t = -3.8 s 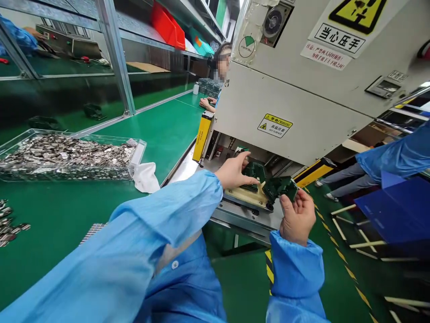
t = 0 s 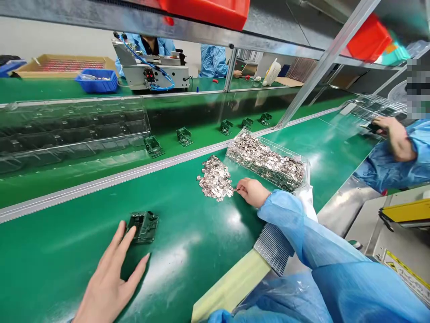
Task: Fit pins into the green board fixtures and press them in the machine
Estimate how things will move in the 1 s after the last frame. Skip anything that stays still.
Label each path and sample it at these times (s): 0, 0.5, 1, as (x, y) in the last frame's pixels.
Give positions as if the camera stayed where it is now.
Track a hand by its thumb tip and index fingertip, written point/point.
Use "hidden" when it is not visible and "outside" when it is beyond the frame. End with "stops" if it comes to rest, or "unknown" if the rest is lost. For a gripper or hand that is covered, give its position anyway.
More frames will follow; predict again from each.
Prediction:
green board fixture: (142, 227) (155, 232) (181, 226)
left hand: (141, 255)/(128, 226) (160, 238)/(146, 200) (195, 231)/(173, 214)
right hand: (239, 191)/(237, 191) (235, 194)/(234, 188) (246, 194)/(248, 194)

